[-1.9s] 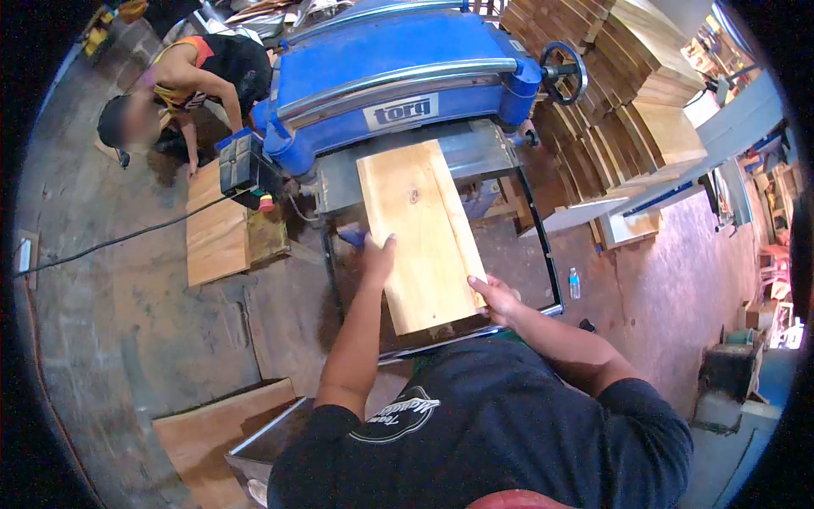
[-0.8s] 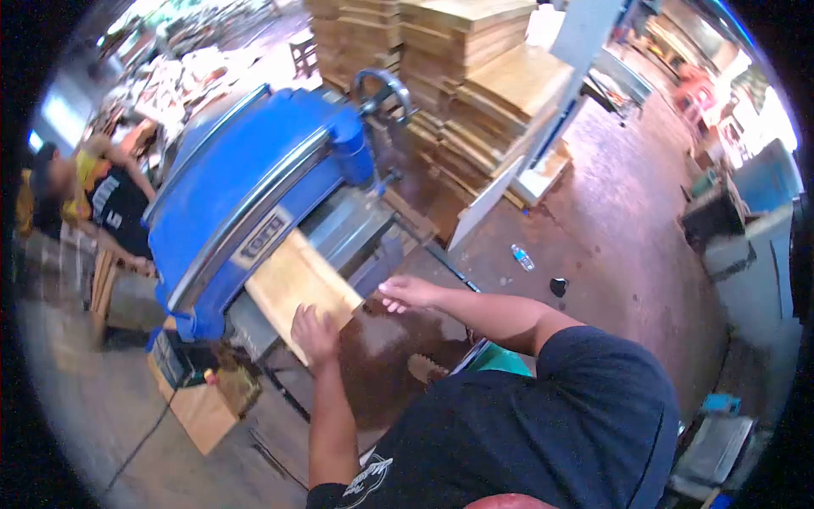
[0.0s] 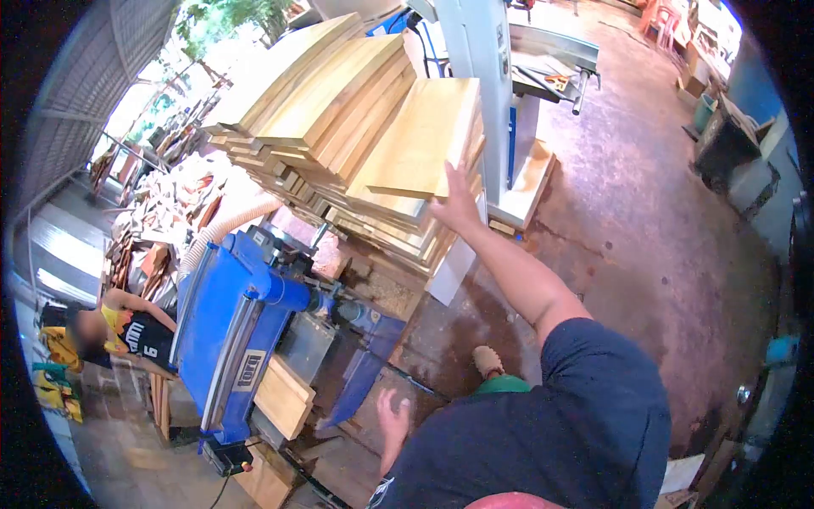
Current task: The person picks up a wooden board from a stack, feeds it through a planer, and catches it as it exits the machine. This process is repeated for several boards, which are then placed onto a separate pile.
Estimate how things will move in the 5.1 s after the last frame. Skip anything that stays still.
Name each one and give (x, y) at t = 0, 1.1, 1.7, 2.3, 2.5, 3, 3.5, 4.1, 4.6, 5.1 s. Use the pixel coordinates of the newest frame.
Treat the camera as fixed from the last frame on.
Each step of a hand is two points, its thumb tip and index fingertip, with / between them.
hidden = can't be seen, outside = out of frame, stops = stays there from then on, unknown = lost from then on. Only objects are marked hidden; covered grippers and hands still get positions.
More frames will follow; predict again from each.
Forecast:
pale wooden board: (426, 137) (409, 323) (317, 424) (295, 450) (295, 433) (298, 433) (310, 427) (306, 411) (292, 398) (287, 392)
left hand: (405, 403)/(394, 392) (355, 321)/(365, 318) (307, 445)/(315, 438) (293, 467)/(296, 449) (288, 453)/(292, 435) (289, 472)/(302, 448) (345, 465)/(350, 457) (326, 454)/(332, 446) (318, 444)/(325, 443) (306, 437)/(316, 440)
right hand: (434, 203)/(450, 163) (483, 369)/(468, 349) (349, 470)/(334, 453) (348, 508)/(308, 491) (348, 498)/(313, 476) (347, 485)/(313, 486) (359, 477)/(327, 469) (348, 445)/(325, 443) (324, 427)/(304, 423) (316, 419)/(296, 415)

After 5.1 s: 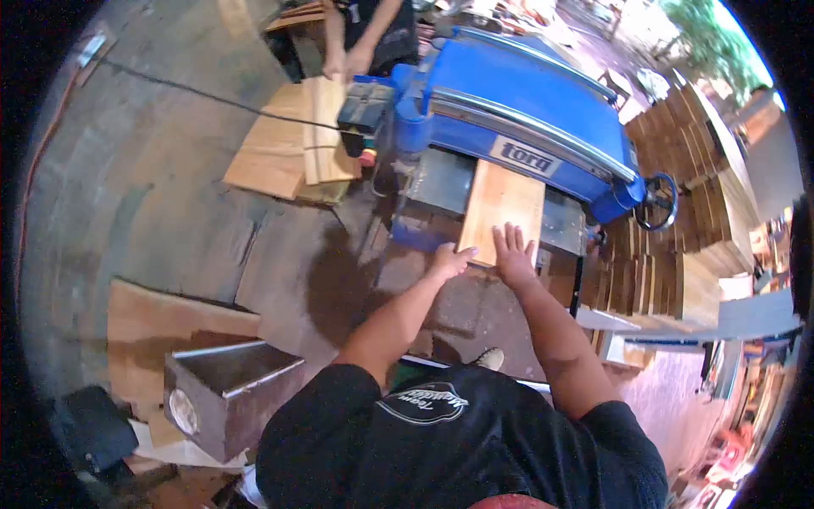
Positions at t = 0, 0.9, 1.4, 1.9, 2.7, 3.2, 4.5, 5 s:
pale wooden board: (505, 206) (508, 189) stops
pale wooden board: (700, 290) (700, 290) (700, 290) (700, 290) (700, 290) (700, 290) (646, 347) (630, 350)
left hand: (474, 248)/(466, 258) (432, 298)/(428, 283) (391, 279)/(374, 255) (386, 279)/(377, 258) (390, 276)/(382, 257) (387, 276)/(380, 258) (662, 337)/(653, 342) (627, 368)/(627, 356)
right hand: (501, 257)/(497, 229) (523, 376)/(526, 375) (520, 391)/(523, 374) (527, 382)/(521, 372) (519, 395)/(525, 385) (516, 384)/(518, 375) (636, 407)/(633, 399) (625, 386)/(620, 381)

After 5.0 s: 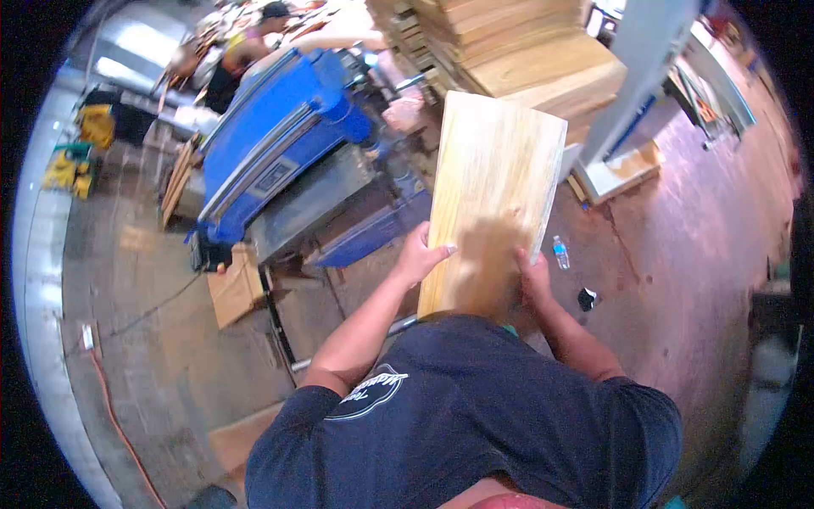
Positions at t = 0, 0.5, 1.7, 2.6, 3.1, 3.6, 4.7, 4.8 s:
pale wooden board: (490, 206) (388, 252) (305, 260) (288, 253) (283, 235) (278, 216) stops
left hand: (452, 244)/(448, 230) (313, 204)/(320, 200) (324, 312)/(345, 314) (322, 337)/(330, 329) (333, 359)/(330, 345) (328, 365)/(326, 353) (342, 348)/(338, 342) (341, 347)/(338, 342)
right hand: (517, 248)/(517, 244) (428, 263)/(429, 260) (268, 311)/(269, 289) (315, 295)/(292, 284) (301, 267)/(282, 256) (349, 289)/(332, 262) (509, 91)/(507, 102) (527, 88)/(522, 100)

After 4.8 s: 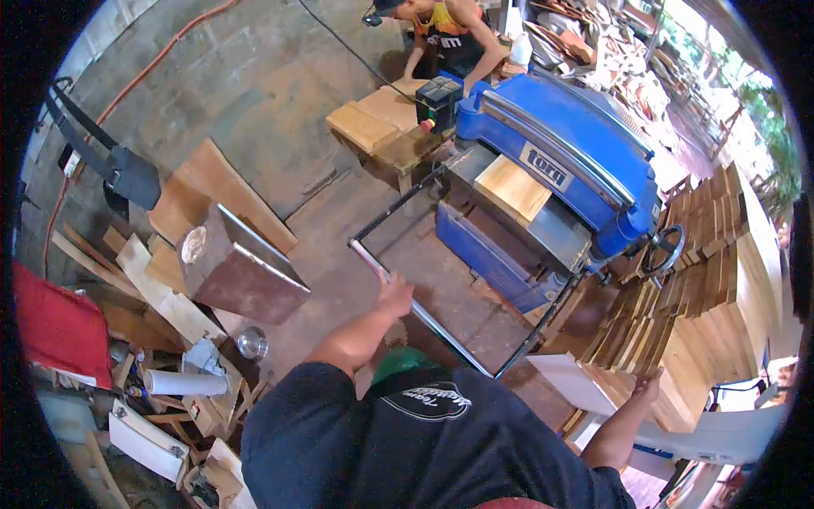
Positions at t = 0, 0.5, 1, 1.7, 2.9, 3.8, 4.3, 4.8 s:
pale wooden board: (687, 375) (666, 374) (570, 372) (545, 305) (415, 146) (452, 229) (467, 236) (470, 240)
left hand: (407, 296)/(408, 289) (402, 300)/(404, 291) (529, 299)/(525, 312) (552, 237)/(553, 235) (445, 116)/(450, 112) (454, 209)/(458, 210) (418, 264)/(422, 270) (425, 267)/(429, 271)
right hand: (664, 369)/(652, 366) (638, 388)/(629, 384) (500, 413)/(518, 407) (506, 396)/(514, 373) (429, 259)/(416, 221) (440, 283)/(442, 281) (461, 298)/(452, 297) (467, 299)/(459, 304)

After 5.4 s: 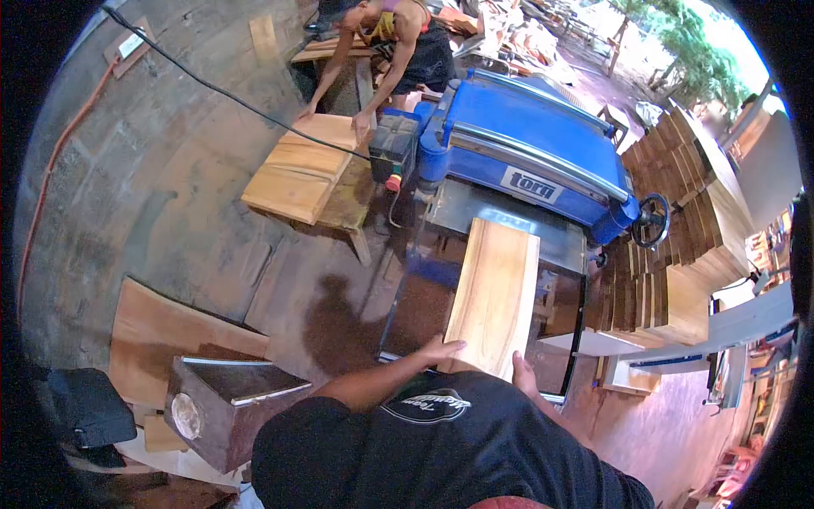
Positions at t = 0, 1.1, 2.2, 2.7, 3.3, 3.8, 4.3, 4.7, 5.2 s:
pale wooden board: (493, 296) (519, 258) (537, 234) (537, 234) (537, 234) hidden hidden hidden hidden
cracked wooden board: (687, 305) (687, 305) (694, 318) (661, 350) (620, 334) (537, 297) (522, 307) (537, 300) (541, 264)
left hand: (464, 343)/(462, 340) (496, 293)/(485, 294) (505, 298)/(486, 269) (621, 323)/(616, 311) (606, 320)/(598, 312) (502, 294)/(494, 278) (488, 298)/(486, 286) (504, 290)/(504, 285) (563, 237)/(584, 239)
right hand: (517, 353)/(507, 354) (544, 295)/(531, 298) (673, 335)/(687, 342) (641, 384)/(641, 380) (640, 360)/(637, 351) (610, 247)/(609, 243) (558, 297)/(566, 285) (548, 361)/(557, 347) (542, 393)/(571, 339)

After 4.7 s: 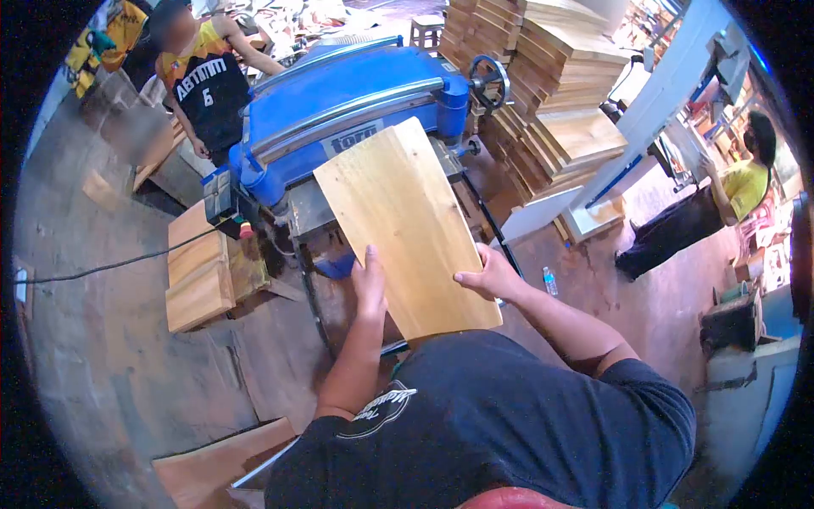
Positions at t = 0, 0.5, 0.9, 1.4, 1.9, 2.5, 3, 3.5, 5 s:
cracked wooden board: (407, 232) (368, 202) (383, 194) (381, 233) (369, 246) (369, 244) (422, 221) (382, 187) (426, 151)
left hand: (372, 246)/(375, 240) (378, 165)/(400, 150) (408, 146)/(441, 136) (342, 183)/(378, 161) (329, 195)/(358, 168) (332, 237)/(346, 220) (374, 227)/(375, 223) (379, 242)/(373, 226) (471, 209)/(470, 197)
right hand: (456, 275)/(459, 255) (446, 315)/(428, 249) (430, 309)/(392, 242) (417, 305)/(370, 258) (476, 313)/(452, 265) (475, 251)/(456, 254) (470, 275)/(457, 274) (393, 239)/(384, 240) (600, 160)/(593, 161)

